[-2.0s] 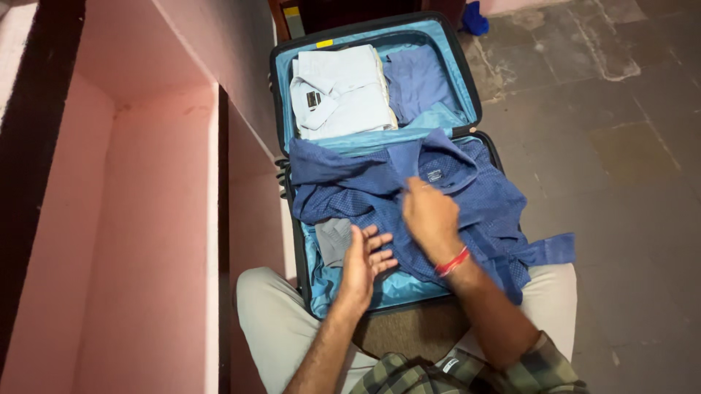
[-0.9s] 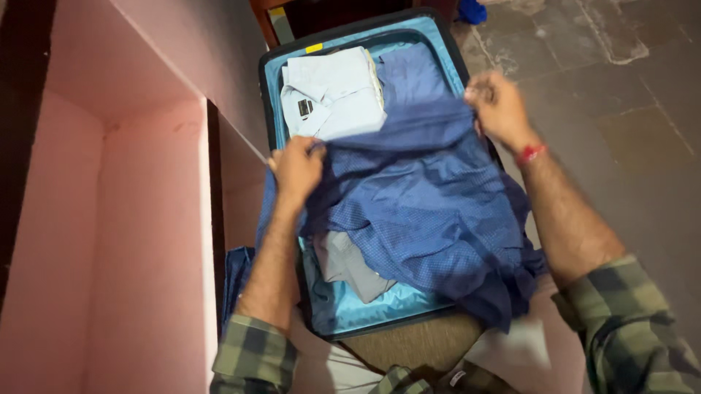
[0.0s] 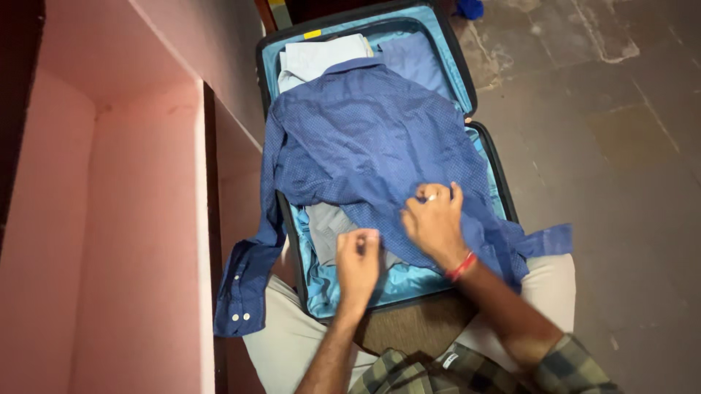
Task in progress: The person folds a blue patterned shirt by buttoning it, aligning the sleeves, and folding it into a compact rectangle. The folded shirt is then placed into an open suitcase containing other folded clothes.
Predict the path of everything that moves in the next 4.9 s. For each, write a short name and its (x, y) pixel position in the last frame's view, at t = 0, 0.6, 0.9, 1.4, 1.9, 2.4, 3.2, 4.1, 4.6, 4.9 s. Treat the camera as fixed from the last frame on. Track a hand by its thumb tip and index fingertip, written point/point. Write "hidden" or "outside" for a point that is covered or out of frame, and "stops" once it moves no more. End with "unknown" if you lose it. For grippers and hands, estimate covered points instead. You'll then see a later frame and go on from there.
blue patterned shirt: (383, 170) (381, 213) (365, 213) (358, 211) (380, 205) (390, 202) (395, 218) (398, 232) (395, 220) (390, 210)
left hand: (366, 234)/(364, 231) (310, 287)/(285, 269) (401, 258)/(395, 247) (429, 245)/(409, 245) (463, 251)/(464, 235) (423, 291)/(414, 264) (286, 316)/(290, 291) (299, 320)/(282, 314) (294, 129)/(287, 122) (291, 121)/(284, 129)
right hand: (402, 216)/(407, 207) (472, 177)/(490, 160) (424, 216)/(426, 202) (439, 224)/(447, 213) (624, 40)/(620, 29) (487, 193)/(505, 182) (542, 300)/(551, 238) (556, 296)/(566, 276) (447, 107)/(444, 93) (440, 113)/(447, 103)

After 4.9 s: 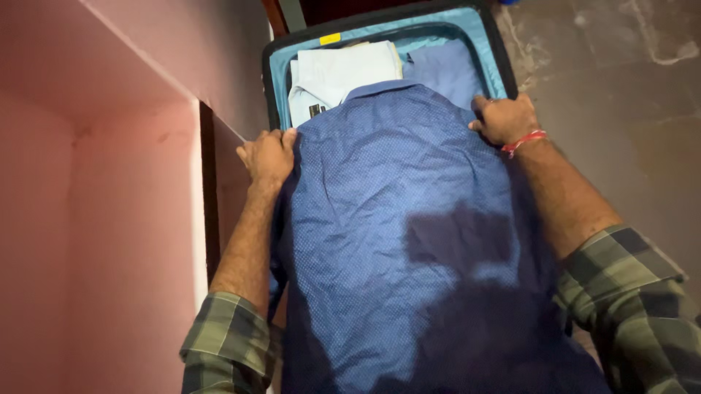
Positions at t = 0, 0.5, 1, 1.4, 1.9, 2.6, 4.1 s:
blue patterned shirt: (405, 241) (403, 181) (405, 215) (400, 224) (402, 228) (404, 238) (426, 235)
left hand: (292, 132)/(284, 139) (280, 82)/(266, 72) (361, 294)/(326, 261) (324, 366)/(296, 333) (284, 363)/(283, 361) (307, 380)/(300, 381) (212, 200)/(215, 185)
right hand: (471, 126)/(480, 114) (467, 52)/(488, 7) (457, 274)/(470, 239) (492, 326)/(518, 294) (559, 297)/(573, 292) (496, 326)/(511, 302) (402, 335)/(391, 321)

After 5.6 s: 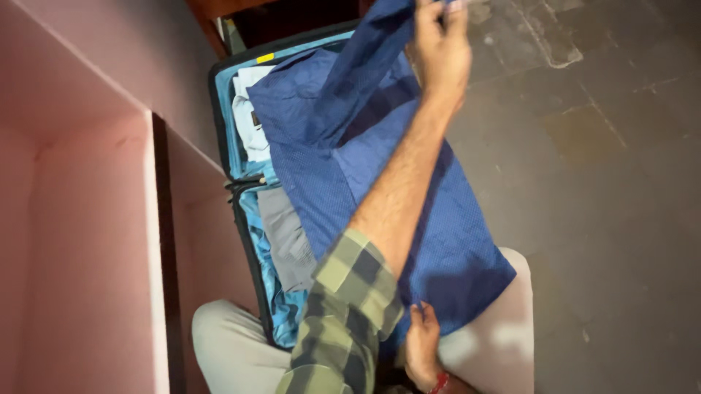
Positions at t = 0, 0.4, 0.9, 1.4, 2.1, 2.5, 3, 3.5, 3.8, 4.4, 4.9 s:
blue patterned shirt: (378, 181) (382, 184) (385, 201) (381, 204) (382, 208) (383, 205) (383, 203) (374, 196) (390, 185) (368, 179) (376, 196)
left hand: (457, 11)/(451, 7) (453, 99)/(450, 92) (353, 304)/(311, 281) (350, 324)/(318, 307) (350, 344)/(364, 336) (364, 374)/(369, 356) (371, 378)/(366, 386) (366, 325)/(345, 326) (385, 345)/(370, 336) (354, 321)/(339, 311) (332, 305)/(326, 306)
right hand: (416, 307)/(411, 301) (411, 303)/(407, 294) (417, 310)/(410, 304) (410, 337)/(421, 314) (415, 319)/(421, 300) (489, 266)/(501, 259) (472, 244)/(488, 221) (307, 113)/(306, 105) (286, 99)/(290, 89) (314, 154)/(309, 137) (379, 274)/(392, 255)

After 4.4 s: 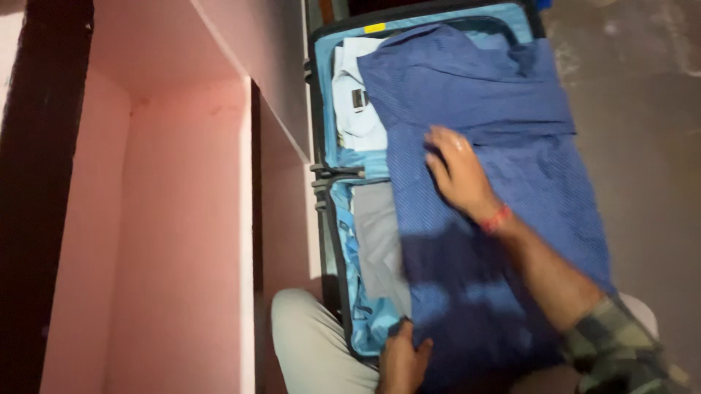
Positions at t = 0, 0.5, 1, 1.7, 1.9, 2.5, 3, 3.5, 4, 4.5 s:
blue patterned shirt: (482, 197) (480, 214) (482, 216) (480, 226) (484, 227) (483, 224) (482, 223) (480, 227) (478, 226) (476, 223)
left hand: (427, 340)/(409, 324) (410, 321)/(400, 318) (400, 304)/(434, 305) (430, 343)/(441, 333) (416, 345)/(427, 341) (402, 334)/(397, 342) (400, 335)/(385, 324) (389, 200)/(380, 202) (384, 218)/(373, 204) (416, 318)/(386, 292)
right hand: (430, 159)/(429, 138) (463, 297)/(478, 279) (462, 309)/(463, 296) (461, 355)/(447, 339) (476, 352)/(460, 345) (438, 361)/(437, 350) (463, 357)/(485, 357) (458, 237)/(468, 218) (456, 273)/(465, 254) (455, 323)/(466, 301)

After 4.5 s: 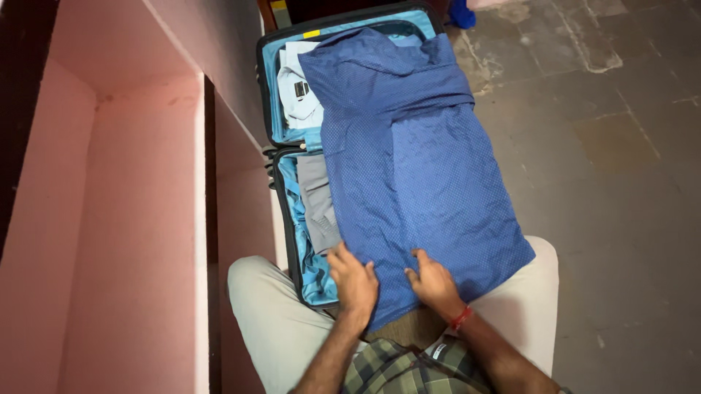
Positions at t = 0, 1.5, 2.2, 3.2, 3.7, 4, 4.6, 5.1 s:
left hand: (369, 262)/(341, 241) (384, 295)/(338, 270) (418, 323)/(412, 279) (427, 320)/(422, 289) (329, 241)/(310, 232) (326, 237)/(324, 237) (351, 255)/(358, 258) (344, 255)/(342, 262)
right hand: (406, 268)/(414, 250) (428, 292)/(431, 271) (471, 166)/(473, 163) (425, 98)/(420, 81) (394, 211)/(383, 203) (388, 239)/(387, 229) (393, 261)/(392, 247) (391, 268)/(396, 254)

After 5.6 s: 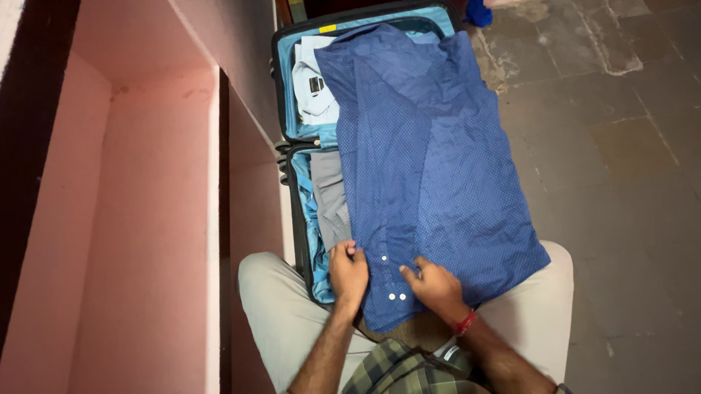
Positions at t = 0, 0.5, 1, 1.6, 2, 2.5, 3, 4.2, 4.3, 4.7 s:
left hand: (356, 249)/(352, 245) (365, 116)/(365, 115) (344, 100)/(337, 100) (358, 81)/(349, 98) (336, 78)/(337, 75) (345, 89)/(336, 97) (344, 106)/(333, 109) (351, 161)/(344, 164) (353, 166)/(348, 170) (356, 175)/(351, 186)
right hand: (403, 269)/(415, 265) (407, 274)/(413, 263) (409, 277)/(414, 268) (403, 281)/(410, 276) (408, 278)/(406, 259) (402, 276)/(417, 276) (400, 280)/(415, 279) (401, 280)/(410, 267) (400, 278)/(409, 267) (397, 280)/(395, 260)

